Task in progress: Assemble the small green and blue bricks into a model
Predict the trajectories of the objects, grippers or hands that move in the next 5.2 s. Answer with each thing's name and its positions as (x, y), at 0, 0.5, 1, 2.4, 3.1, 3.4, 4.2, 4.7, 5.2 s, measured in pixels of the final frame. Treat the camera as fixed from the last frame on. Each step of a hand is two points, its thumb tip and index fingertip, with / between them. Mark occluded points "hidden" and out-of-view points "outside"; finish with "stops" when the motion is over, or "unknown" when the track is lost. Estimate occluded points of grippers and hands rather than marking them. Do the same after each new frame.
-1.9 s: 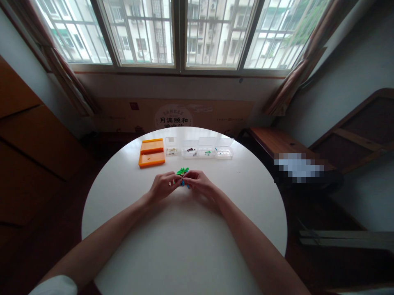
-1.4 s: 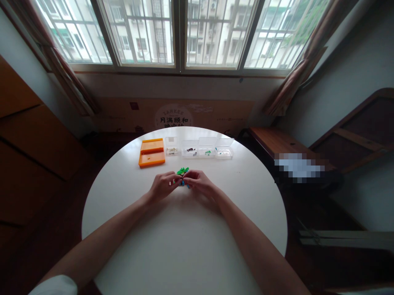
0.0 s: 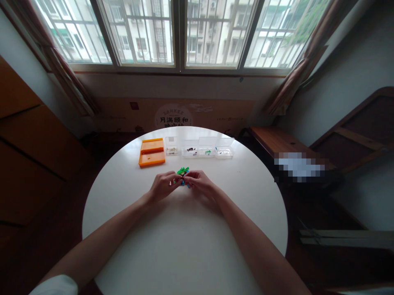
right hand: (184, 178)/(183, 180) (184, 178)/(183, 181) (186, 176)/(186, 177) (190, 174)/(185, 171) (190, 174)/(186, 172) (190, 174)/(187, 171) (192, 173)/(187, 170) (185, 179)/(184, 177) (186, 182)/(183, 179)

